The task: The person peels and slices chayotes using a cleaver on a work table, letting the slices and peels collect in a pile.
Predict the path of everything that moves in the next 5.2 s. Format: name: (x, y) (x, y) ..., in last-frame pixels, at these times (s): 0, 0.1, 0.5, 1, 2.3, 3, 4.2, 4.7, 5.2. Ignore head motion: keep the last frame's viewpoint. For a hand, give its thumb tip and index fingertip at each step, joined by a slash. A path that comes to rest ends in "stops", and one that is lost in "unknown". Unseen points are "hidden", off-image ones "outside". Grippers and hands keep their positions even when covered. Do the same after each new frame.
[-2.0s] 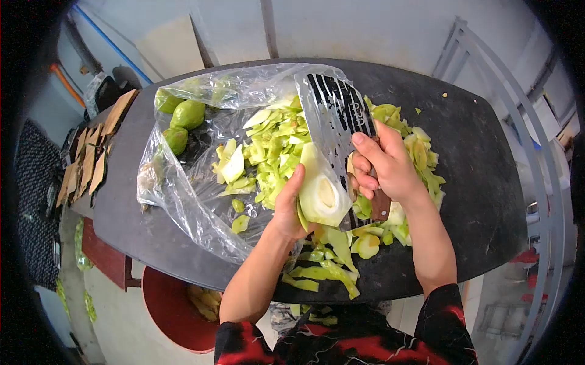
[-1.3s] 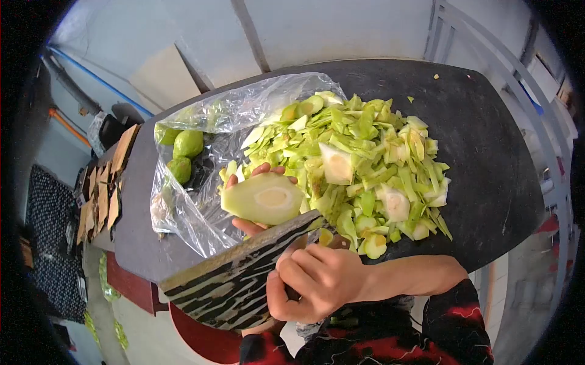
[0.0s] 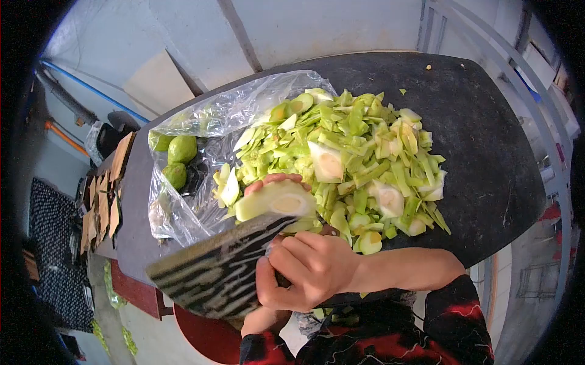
cleaver with black striped blade: (219, 269) (217, 267) (222, 245) (326, 88) (439, 57) (448, 53) (362, 104) (300, 165) (275, 212)
peeled pale chayote half: (272, 202) (276, 201) (288, 197) (278, 187) hidden hidden hidden hidden hidden
whole green chayote: (182, 150) (182, 150) (182, 150) (182, 150) (182, 150) (184, 148) (196, 158) (235, 159) (257, 170)
left hand: (250, 211)/(252, 184) (254, 213)/(256, 186) (265, 193)/(278, 171) (242, 180)/(272, 154) (197, 310)/(202, 308) (191, 163)/(175, 138) (210, 161)/(191, 143) (238, 165)/(247, 143) (266, 176)/(258, 156)
right hand: (275, 271)/(267, 267) (275, 269)/(268, 264) (276, 260)/(272, 253) (345, 119)/(350, 115) (456, 84)/(449, 74) (465, 95)/(464, 85) (388, 143)/(405, 137) (350, 182)/(325, 163) (313, 206)/(285, 195)

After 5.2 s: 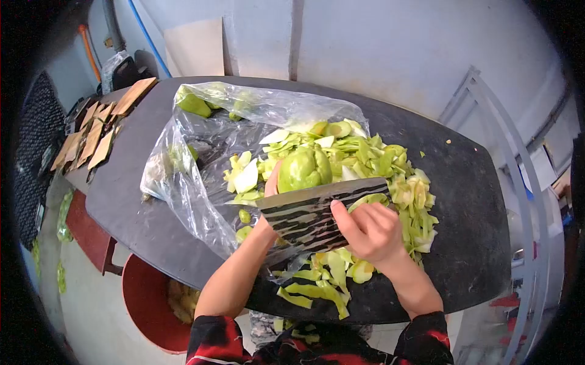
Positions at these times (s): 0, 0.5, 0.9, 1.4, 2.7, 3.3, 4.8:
cleaver with black striped blade: (315, 215) (306, 219) (303, 222) (339, 187) (313, 218) (317, 210) (363, 186)
whole green chayote: (304, 172) (307, 177) (304, 177) (299, 191) (307, 180) (305, 179) (275, 177)
left hand: (307, 180)/(303, 159) (313, 187)/(301, 164) (313, 189)/(300, 165) (323, 206)/(305, 169) (312, 187)/(298, 163) (321, 199)/(301, 166) (249, 159)/(277, 151)
right hand: (350, 221)/(335, 203) (341, 222)/(325, 206) (337, 225)/(323, 212) (356, 201)/(352, 182) (343, 220)/(336, 210) (343, 216)/(338, 205) (381, 210)/(385, 207)

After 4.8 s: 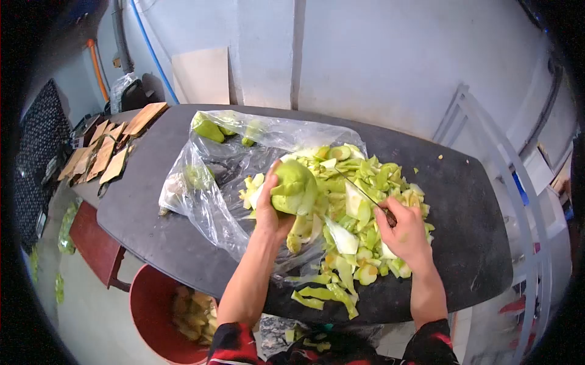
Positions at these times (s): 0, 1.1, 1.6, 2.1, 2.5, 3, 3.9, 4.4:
cleaver with black striped blade: (363, 193) (360, 195) (320, 227) (316, 229) (321, 224) (331, 221) (332, 228) (352, 192)
whole green chayote: (293, 187) (325, 207) (308, 195) (314, 200) (315, 199) (316, 195) (315, 200) (326, 218)
left hand: (270, 175)/(291, 170) (334, 227)/(322, 187) (284, 188)/(312, 182) (291, 194)/(313, 187) (289, 197)/(317, 195) (293, 201)/(320, 198) (295, 207)/(311, 205) (304, 213)/(334, 201)
right hand: (378, 211)/(382, 209) (380, 206)/(380, 200) (346, 229)/(345, 221) (341, 231)/(339, 225) (347, 227)/(347, 220) (359, 227)/(356, 217) (362, 232)/(358, 221) (374, 208)/(373, 205)

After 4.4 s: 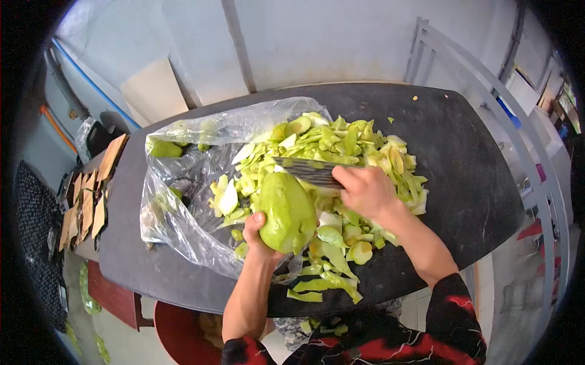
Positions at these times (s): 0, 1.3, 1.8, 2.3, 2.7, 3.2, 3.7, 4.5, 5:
cleaver with black striped blade: (313, 172) (286, 227) (308, 186) (301, 197) (299, 207) (291, 221) (289, 227) (296, 216) (305, 197)
whole green chayote: (286, 213) (267, 194) (268, 214) (270, 218) (261, 195) (265, 197) (270, 199) (271, 201) (273, 213)
left hand: (257, 216)/(292, 189) (238, 202)/(268, 183) (224, 217)/(269, 179) (232, 212)/(272, 181) (229, 194)/(261, 174) (243, 197)/(266, 180) (243, 197)/(269, 182) (241, 206)/(267, 189) (242, 211)/(266, 176)
right hand: (343, 182)/(341, 180) (321, 221)/(315, 212) (338, 199)/(335, 192) (333, 208)/(332, 197) (331, 211)/(322, 197) (323, 217)/(311, 202) (320, 223)/(312, 214) (327, 220)/(321, 210) (338, 208)/(329, 188)

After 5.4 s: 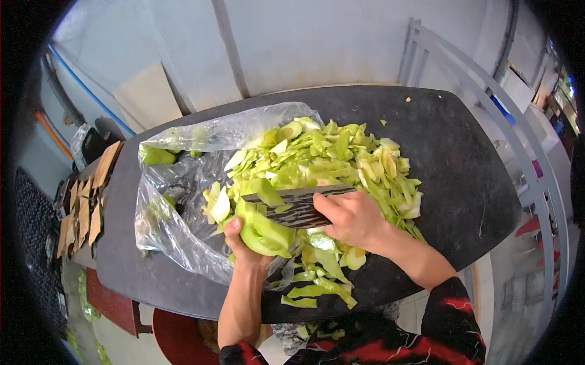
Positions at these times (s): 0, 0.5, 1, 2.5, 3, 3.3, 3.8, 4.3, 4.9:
cleaver with black striped blade: (294, 206) (292, 208) (275, 245) (291, 218) (300, 187) (289, 208) (281, 230) (302, 195) (295, 204)
whole green chayote: (263, 224) (253, 213) (256, 208) (250, 219) (252, 219) (241, 210) (252, 207) (252, 211) (250, 218)
left hand: (233, 217)/(257, 185) (219, 209)/(248, 183) (224, 210)/(264, 189) (217, 222)/(248, 186) (215, 221)/(251, 184) (205, 207)/(235, 184) (219, 212)/(257, 189) (215, 213)/(245, 187) (214, 222)/(245, 185)
right hand: (327, 212)/(321, 204) (323, 211)/(319, 200) (308, 236)/(300, 230) (326, 230)/(316, 207) (334, 204)/(331, 192) (325, 212)/(320, 201) (313, 226)/(308, 218) (329, 206)/(325, 196) (326, 217)/(320, 204)

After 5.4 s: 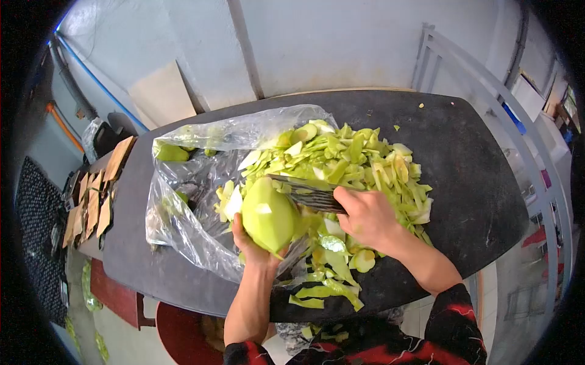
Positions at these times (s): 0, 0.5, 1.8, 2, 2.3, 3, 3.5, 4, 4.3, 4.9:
cleaver with black striped blade: (309, 193) (292, 237) (309, 217) (306, 219) (303, 224) (305, 204) (294, 232) (299, 223) (312, 200) (300, 224)
whole green chayote: (269, 215) (270, 205) (260, 214) (253, 216) (267, 220) (262, 211) (267, 204) (263, 215) (272, 223) (267, 218)
left hand: (226, 213)/(259, 185) (231, 210)/(270, 189) (228, 216)/(260, 186) (221, 217)/(252, 185) (234, 228)/(267, 190) (225, 210)/(255, 187) (238, 214)/(268, 196) (235, 218)/(267, 189) (231, 226)/(277, 194) (229, 219)/(266, 193)
right hand: (341, 212)/(342, 202) (326, 229)/(319, 223) (334, 225)/(328, 214) (338, 227)/(332, 212) (338, 230)/(330, 217) (339, 216)/(335, 205) (326, 228)/(322, 216) (338, 226)/(328, 215) (341, 213)/(337, 199) (338, 231)/(331, 216)

